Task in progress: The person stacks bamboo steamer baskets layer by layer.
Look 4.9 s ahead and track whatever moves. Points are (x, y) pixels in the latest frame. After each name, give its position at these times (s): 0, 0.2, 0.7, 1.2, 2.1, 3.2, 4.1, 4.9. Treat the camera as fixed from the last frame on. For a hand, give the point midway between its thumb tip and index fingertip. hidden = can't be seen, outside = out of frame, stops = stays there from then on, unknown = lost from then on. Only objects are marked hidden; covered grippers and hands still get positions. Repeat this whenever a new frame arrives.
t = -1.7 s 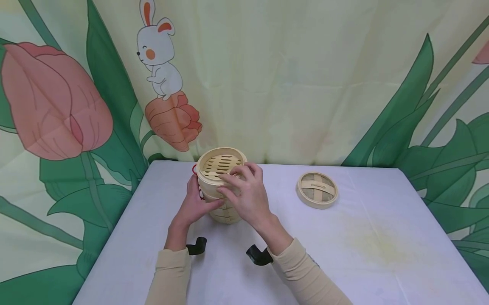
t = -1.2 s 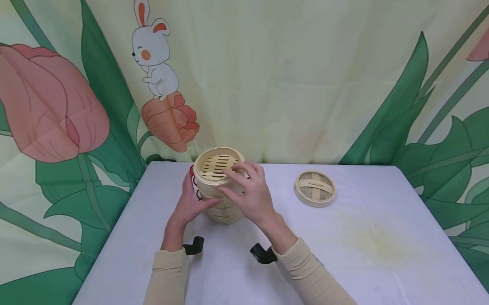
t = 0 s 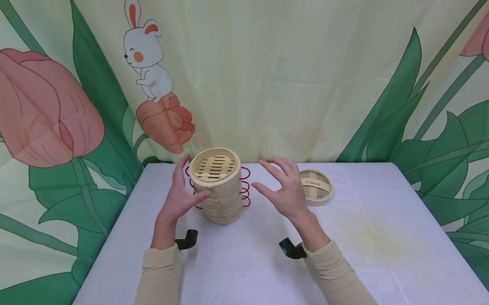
right hand: (259, 175) (267, 174) (290, 173) (308, 173) (318, 179) (316, 183) stops

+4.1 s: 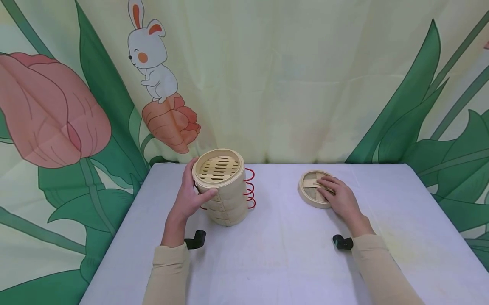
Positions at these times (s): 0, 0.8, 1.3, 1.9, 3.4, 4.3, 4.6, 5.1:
round bamboo steamer lid: (319, 188) (318, 187) (314, 182) (306, 179) (299, 174) (282, 163) (278, 160) (267, 157)
right hand: (323, 185) (322, 185) (317, 181) (309, 180) (302, 173) (286, 161) (281, 157) (271, 154)

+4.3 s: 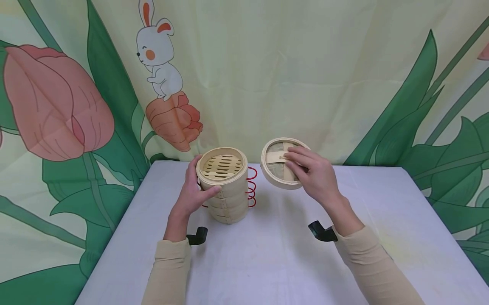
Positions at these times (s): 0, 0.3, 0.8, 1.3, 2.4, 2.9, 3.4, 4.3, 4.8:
round bamboo steamer lid: (287, 162) (283, 158) (273, 156) (264, 154) (241, 152) (233, 153) (225, 154) (217, 158) (217, 159)
right hand: (289, 161) (285, 156) (275, 153) (267, 151) (242, 146) (235, 147) (226, 148) (217, 153) (216, 155)

